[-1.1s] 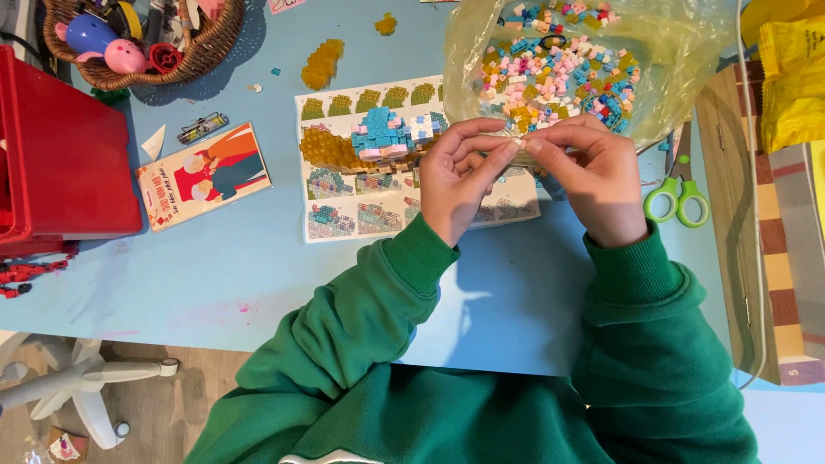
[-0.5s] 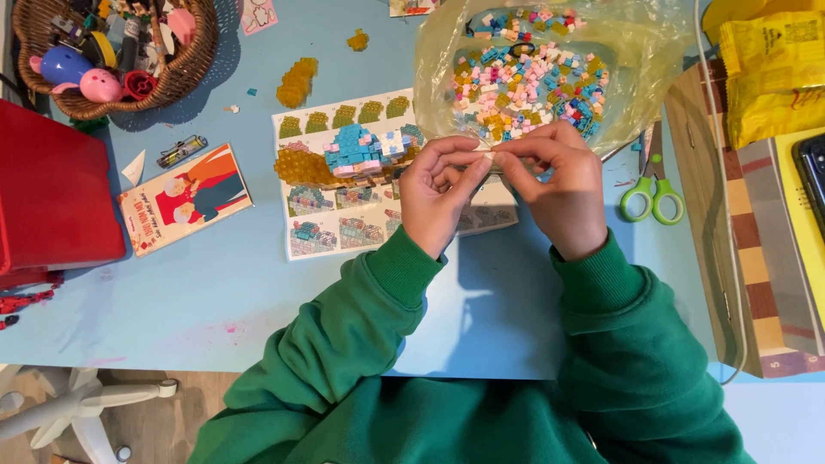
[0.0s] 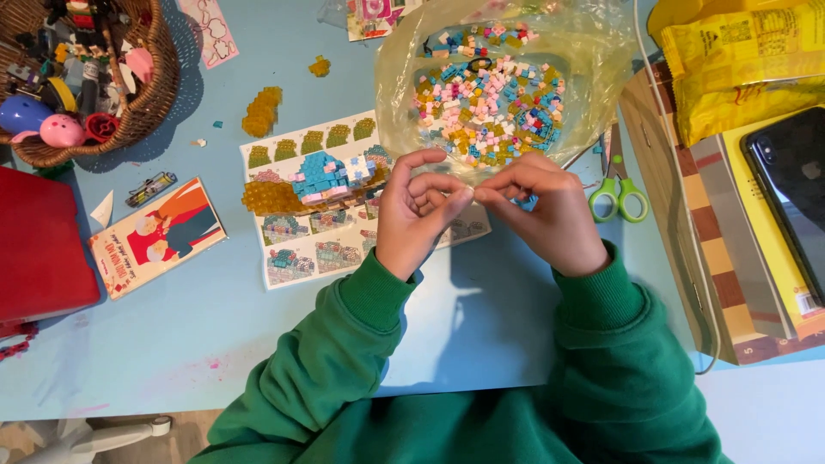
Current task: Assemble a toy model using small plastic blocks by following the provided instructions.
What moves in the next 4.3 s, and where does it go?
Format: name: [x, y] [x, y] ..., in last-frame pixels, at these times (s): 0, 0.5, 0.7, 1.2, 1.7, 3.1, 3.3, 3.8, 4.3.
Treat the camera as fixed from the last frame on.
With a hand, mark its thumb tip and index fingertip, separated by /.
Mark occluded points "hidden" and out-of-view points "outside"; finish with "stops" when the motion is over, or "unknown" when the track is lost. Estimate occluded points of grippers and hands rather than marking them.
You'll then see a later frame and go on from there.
small white block piece: [472, 192] [508, 231] [513, 233] [526, 236] stops
tiny pale pink block: hidden hidden hidden hidden hidden [521, 149] [514, 196] [492, 209] [477, 208]
left hand: [468, 195]/[442, 156] [509, 240]/[503, 193] [521, 244]/[531, 226] [525, 264]/[534, 241] [518, 270]/[528, 238] [524, 263]/[539, 239] [504, 228]/[511, 200] [488, 212]/[491, 195] [475, 210]/[471, 188]
right hand: [481, 193]/[481, 186] [520, 243]/[516, 228] [535, 242]/[535, 225] [569, 230]/[563, 198] [545, 198]/[539, 174] [523, 153]/[529, 152] [519, 193]/[520, 190] [500, 211]/[497, 209] [498, 206]/[508, 184]

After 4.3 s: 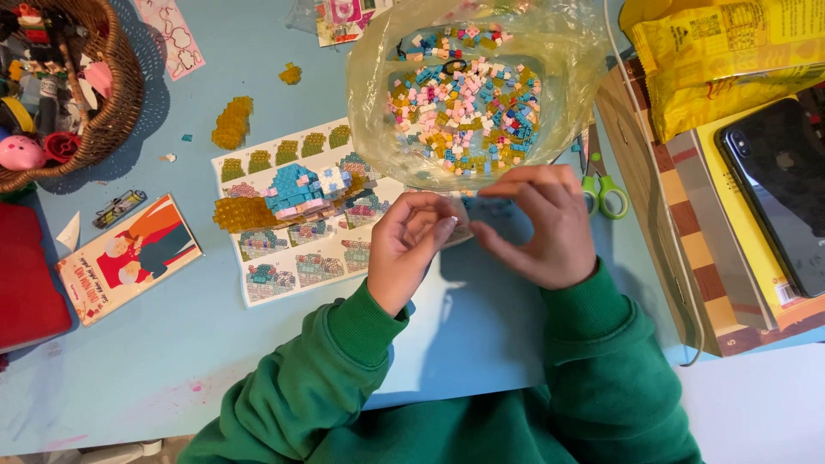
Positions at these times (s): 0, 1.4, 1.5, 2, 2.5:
tiny pale pink block: [454, 220] [447, 237] [447, 235] hidden hidden
left hand: [452, 223]/[446, 201] [441, 239]/[453, 206] [441, 238]/[453, 205] [449, 225]/[456, 193] [447, 222]/[451, 193]
right hand: [474, 218]/[484, 196] [467, 177]/[468, 176] [462, 175]/[466, 171] [465, 171]/[468, 168] [473, 165]/[469, 158]

